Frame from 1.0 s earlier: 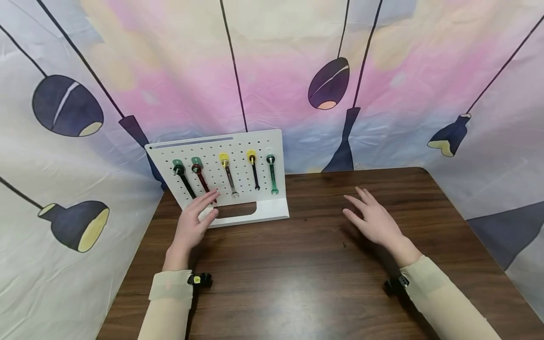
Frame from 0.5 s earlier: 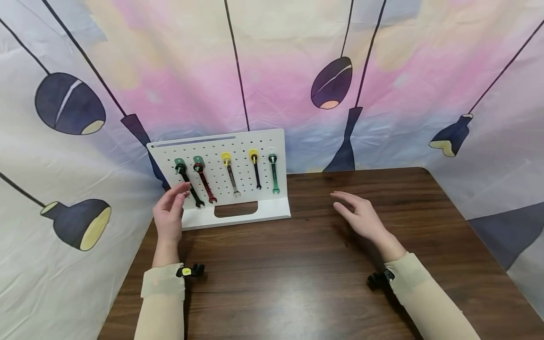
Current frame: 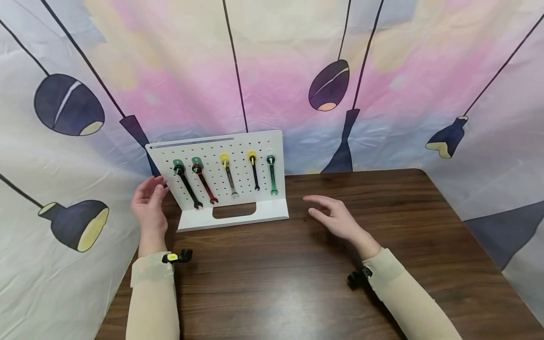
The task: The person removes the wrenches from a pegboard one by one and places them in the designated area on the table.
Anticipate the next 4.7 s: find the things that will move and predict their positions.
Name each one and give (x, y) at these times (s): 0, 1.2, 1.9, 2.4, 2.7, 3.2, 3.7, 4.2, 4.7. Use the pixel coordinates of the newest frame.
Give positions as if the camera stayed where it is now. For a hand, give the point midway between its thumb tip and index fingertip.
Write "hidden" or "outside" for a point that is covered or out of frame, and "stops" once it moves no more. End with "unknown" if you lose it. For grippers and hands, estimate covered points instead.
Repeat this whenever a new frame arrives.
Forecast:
left hand: (149, 181) (154, 168) stops
right hand: (301, 205) (274, 185) (272, 175) (268, 175) (266, 175) (264, 175) (264, 178) (265, 182) (266, 185)

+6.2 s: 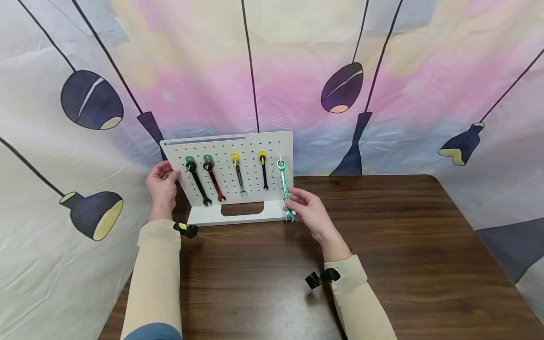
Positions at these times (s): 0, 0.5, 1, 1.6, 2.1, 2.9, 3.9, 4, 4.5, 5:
green wrench: (286, 190) (286, 190) (284, 190) (285, 190) (284, 189) (286, 187) (299, 195) (300, 198) (313, 204) (321, 207)
right hand: (280, 196) (280, 196) (278, 196) (278, 195) (277, 195) (279, 193) (292, 202) (294, 204) (307, 209) (315, 211)

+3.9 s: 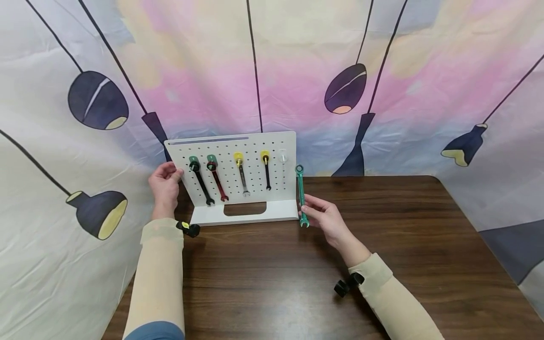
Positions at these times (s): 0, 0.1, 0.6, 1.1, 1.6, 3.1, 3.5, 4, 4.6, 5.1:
green wrench: (302, 195) (303, 198) (316, 204) (324, 208) (326, 206) (324, 209) stops
right hand: (295, 202) (297, 204) (310, 209) (318, 212) (321, 210) (320, 211) stops

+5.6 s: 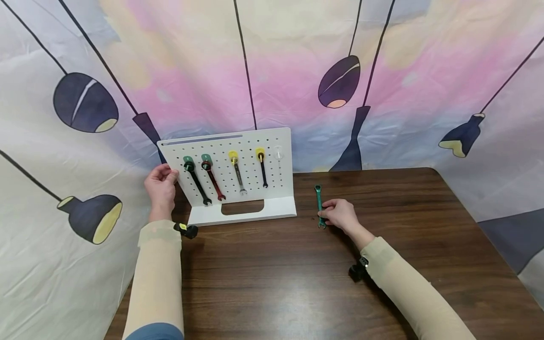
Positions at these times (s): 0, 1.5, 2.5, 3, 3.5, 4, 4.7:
right hand: (314, 210) (315, 208) (322, 196) (310, 195) (293, 193) (276, 189) (265, 187)

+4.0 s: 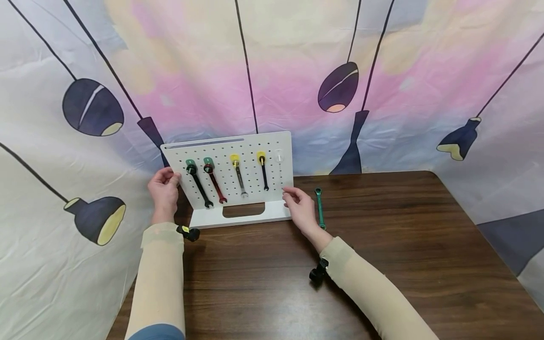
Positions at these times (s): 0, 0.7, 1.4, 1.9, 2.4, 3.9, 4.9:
right hand: (277, 191) (266, 189) (263, 187) (260, 182) (258, 179) (254, 178) (251, 177)

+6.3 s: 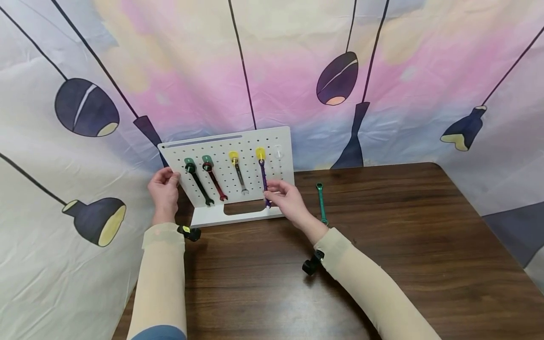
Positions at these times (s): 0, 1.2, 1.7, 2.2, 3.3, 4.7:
purple wrench: (265, 184) (267, 184) (266, 184) (266, 184) (265, 182) (281, 194)
right hand: (257, 189) (259, 190) (259, 190) (260, 190) (258, 188) (275, 201)

